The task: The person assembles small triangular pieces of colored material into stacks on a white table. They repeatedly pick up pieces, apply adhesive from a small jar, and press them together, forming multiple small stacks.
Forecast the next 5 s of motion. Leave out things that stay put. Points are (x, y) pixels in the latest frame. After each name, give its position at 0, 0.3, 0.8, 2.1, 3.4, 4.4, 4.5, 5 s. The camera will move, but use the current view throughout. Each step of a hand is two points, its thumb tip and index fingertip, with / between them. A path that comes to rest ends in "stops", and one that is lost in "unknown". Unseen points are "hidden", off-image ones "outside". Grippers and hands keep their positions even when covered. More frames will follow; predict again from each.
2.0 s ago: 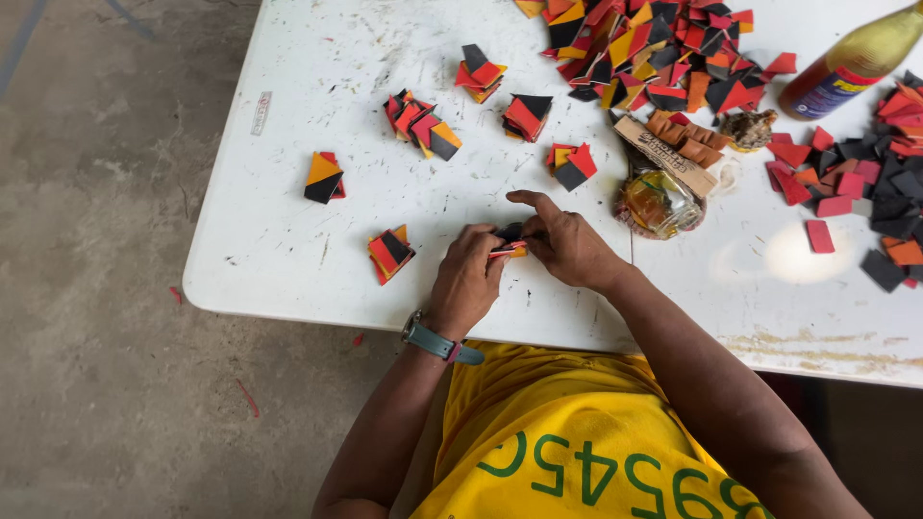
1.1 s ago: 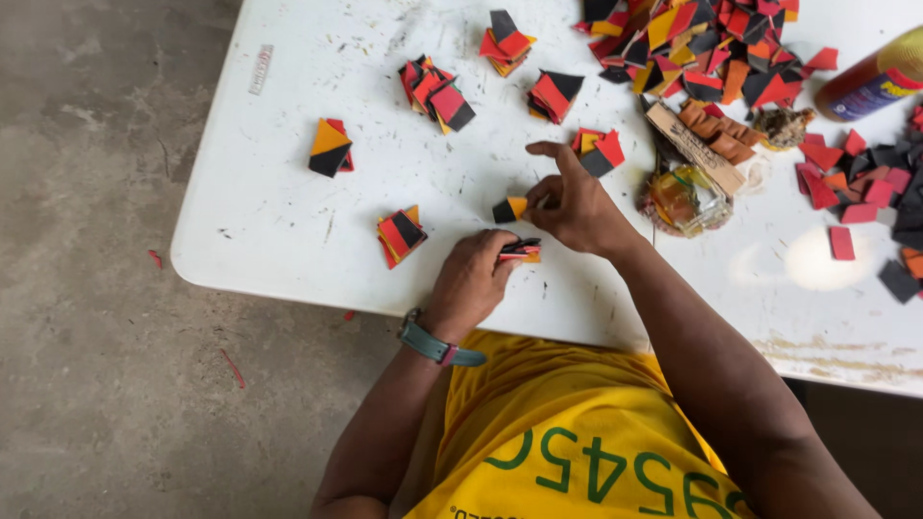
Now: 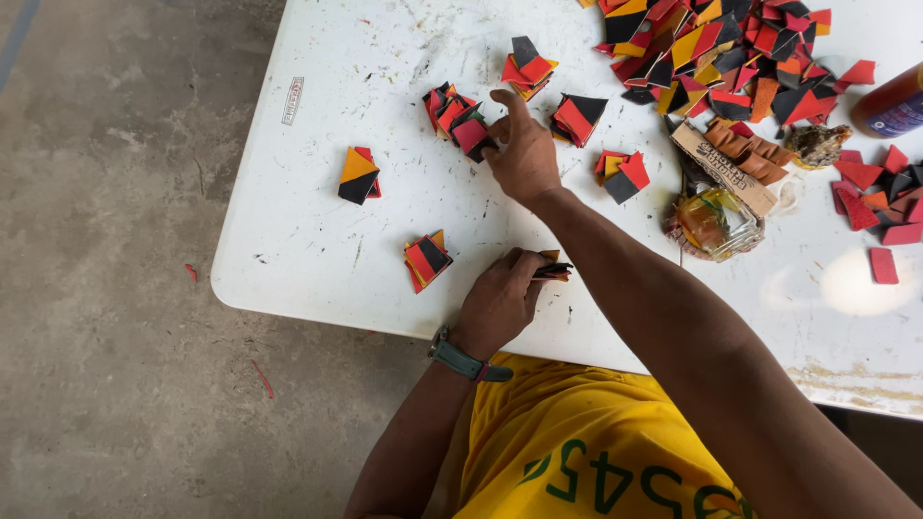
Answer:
thick stack of red, black and yellow pieces: (551, 268) (548, 266) (549, 270) (550, 268) (566, 287) stops
loose heap of red and black pieces: (453, 115) (453, 115) (453, 115) (453, 115) (505, 168) (512, 189) stops
red and black piece: (473, 138) (529, 212) (547, 256) hidden hidden hidden hidden hidden
yellow and black piece: hidden (476, 139) (476, 139) (553, 256) hidden hidden hidden hidden
green and orange piece: hidden hidden hidden (476, 135) hidden (549, 219) (556, 227) (571, 270)
left hand: (547, 280)/(544, 262) (546, 276)/(535, 249) (549, 280)/(539, 261) (552, 275)/(541, 255) (560, 299)/(558, 279) (573, 301)/(558, 282) stops
right hand: (485, 153)/(494, 93) (549, 227)/(548, 159) (565, 244)/(548, 182) (567, 256)/(540, 193) (485, 194)/(483, 136) (559, 231)/(562, 161) (568, 243)/(577, 167) (589, 276)/(575, 212)

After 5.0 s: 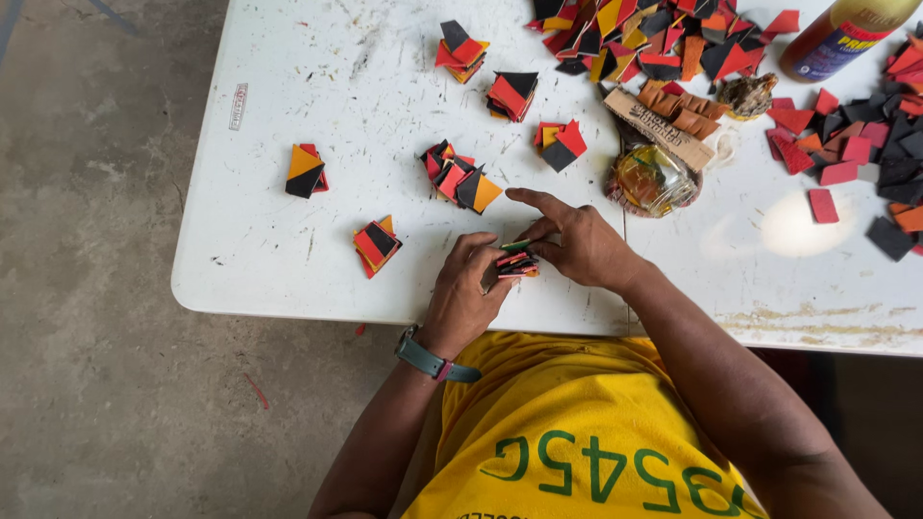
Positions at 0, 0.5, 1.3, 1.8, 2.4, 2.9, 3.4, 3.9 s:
thick stack of red, black and yellow pieces: (516, 265) (518, 264) (519, 264) (520, 263) (524, 259) (532, 263) (544, 243) (573, 257)
yellow and black piece: (479, 192) (479, 196) (514, 242) hidden hidden hidden hidden hidden
left hand: (516, 278)/(504, 254) (514, 276)/(500, 257) (522, 276)/(507, 252) (524, 276)/(510, 252) (522, 267)/(521, 242) (533, 269)/(530, 243) (528, 245)/(543, 222) (560, 252)/(570, 224)
right hand: (533, 251)/(511, 190) (488, 206)/(494, 139) (539, 252)/(522, 187) (544, 256)/(530, 197) (692, 250)/(679, 203) (686, 250)/(670, 206) (740, 284)/(743, 231) (633, 301)/(609, 237)

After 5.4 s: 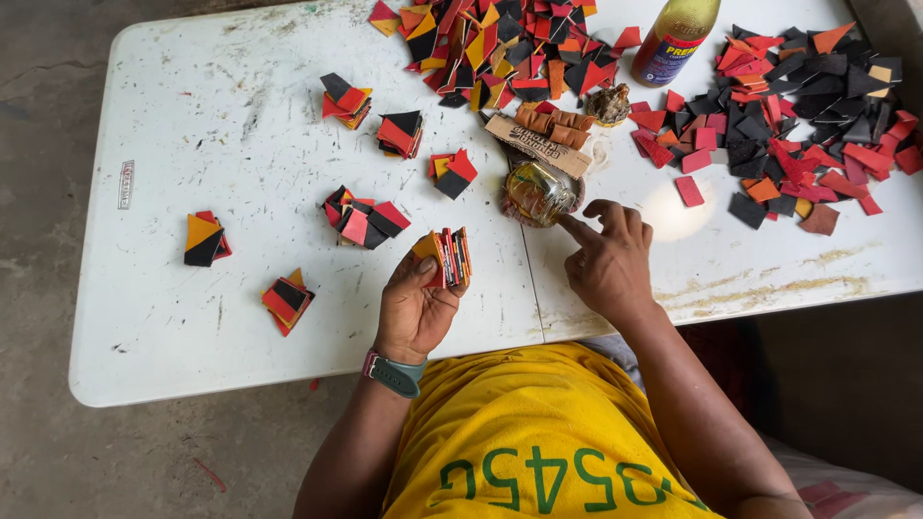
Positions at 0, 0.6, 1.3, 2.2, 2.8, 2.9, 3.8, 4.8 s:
thick stack of red, black and yellow pieces: (444, 258) (446, 256) (479, 274) (459, 263) (456, 252) (457, 255) (468, 248) (475, 261)
left hand: (426, 262)/(432, 236) (427, 263)/(436, 234) (462, 276)/(473, 242) (440, 264)/(457, 232) (436, 258)/(445, 232) (439, 257)/(448, 230) (447, 254)/(464, 225) (456, 274)/(466, 231)
right hand: (581, 260)/(557, 220) (595, 291)/(578, 254) (546, 287)/(503, 241) (567, 298)/(535, 264) (578, 266)/(559, 220) (579, 264)/(561, 220) (553, 309)/(512, 288) (547, 325)/(521, 287)

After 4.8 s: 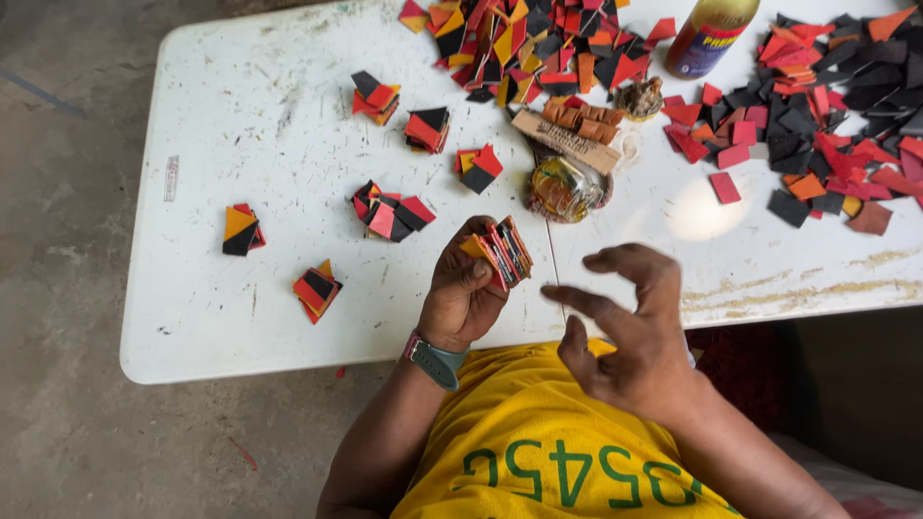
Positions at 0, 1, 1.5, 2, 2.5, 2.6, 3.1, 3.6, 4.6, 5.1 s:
thick stack of red, black and yellow pieces: (499, 254) (462, 248) (465, 249) (462, 249) (467, 248) (468, 251) (466, 249) (472, 250) (499, 254) (505, 255)
small glass jar of adhesive: (567, 187) (567, 187) (577, 197) (570, 186) (570, 186) (570, 186) (593, 196) (636, 216) stops
left hand: (479, 266)/(490, 223) (447, 262)/(452, 227) (451, 260)/(458, 224) (450, 260)/(456, 228) (455, 260)/(461, 226) (455, 259)/(461, 227) (453, 260)/(459, 228) (460, 261)/(466, 229) (486, 261)/(497, 224) (487, 264)/(494, 227)
right hand: (572, 320)/(545, 280) (615, 265)/(601, 222) (569, 228)/(613, 155) (601, 246)/(608, 200) (610, 227)/(619, 189) (599, 221)/(619, 172) (588, 225)/(616, 165) (638, 245)/(647, 215) (549, 342)/(520, 296) (539, 345)/(512, 294)

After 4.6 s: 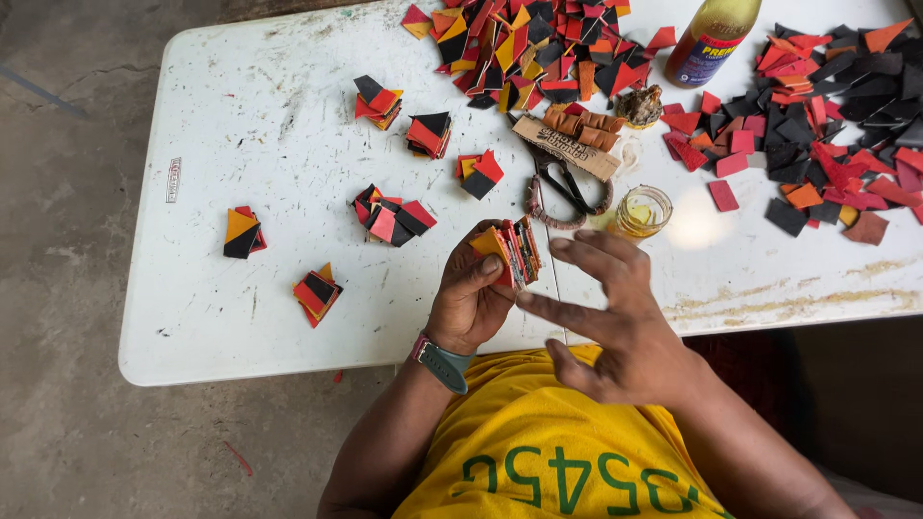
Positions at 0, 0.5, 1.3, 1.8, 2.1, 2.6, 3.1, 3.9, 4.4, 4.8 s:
thick stack of red, black and yellow pieces: (508, 254) (514, 255) (511, 280) (510, 280) (507, 279) (511, 274) (513, 268) (507, 266) (512, 285) (511, 285)
left hand: (495, 260)/(506, 225) (496, 263)/(503, 228) (492, 279)/(508, 244) (489, 279)/(510, 247) (485, 279)/(511, 248) (490, 274)/(510, 242) (501, 286)/(502, 237) (504, 296)/(498, 243) (491, 291)/(512, 248) (488, 286)/(513, 249)
right hand: (557, 341)/(530, 294) (547, 345)/(521, 293) (560, 317)/(544, 252) (562, 329)/(544, 263) (569, 318)/(555, 248) (559, 322)/(541, 276) (563, 354)/(544, 288) (564, 343)/(553, 283) (572, 328)/(558, 256) (568, 343)/(546, 295)

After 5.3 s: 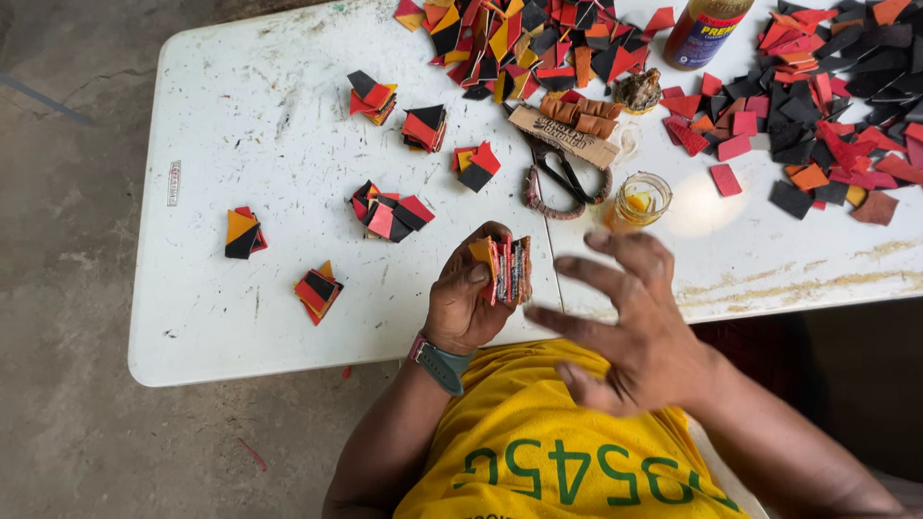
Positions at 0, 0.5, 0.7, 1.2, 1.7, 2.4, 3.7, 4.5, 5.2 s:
right hand: (566, 373)/(544, 321) (558, 368)/(547, 298) (546, 361)/(533, 307) (540, 330)/(528, 266) (545, 377)/(531, 316) (545, 340)/(519, 275) (545, 345)/(526, 294) (543, 320)/(526, 258) (547, 358)/(524, 296)

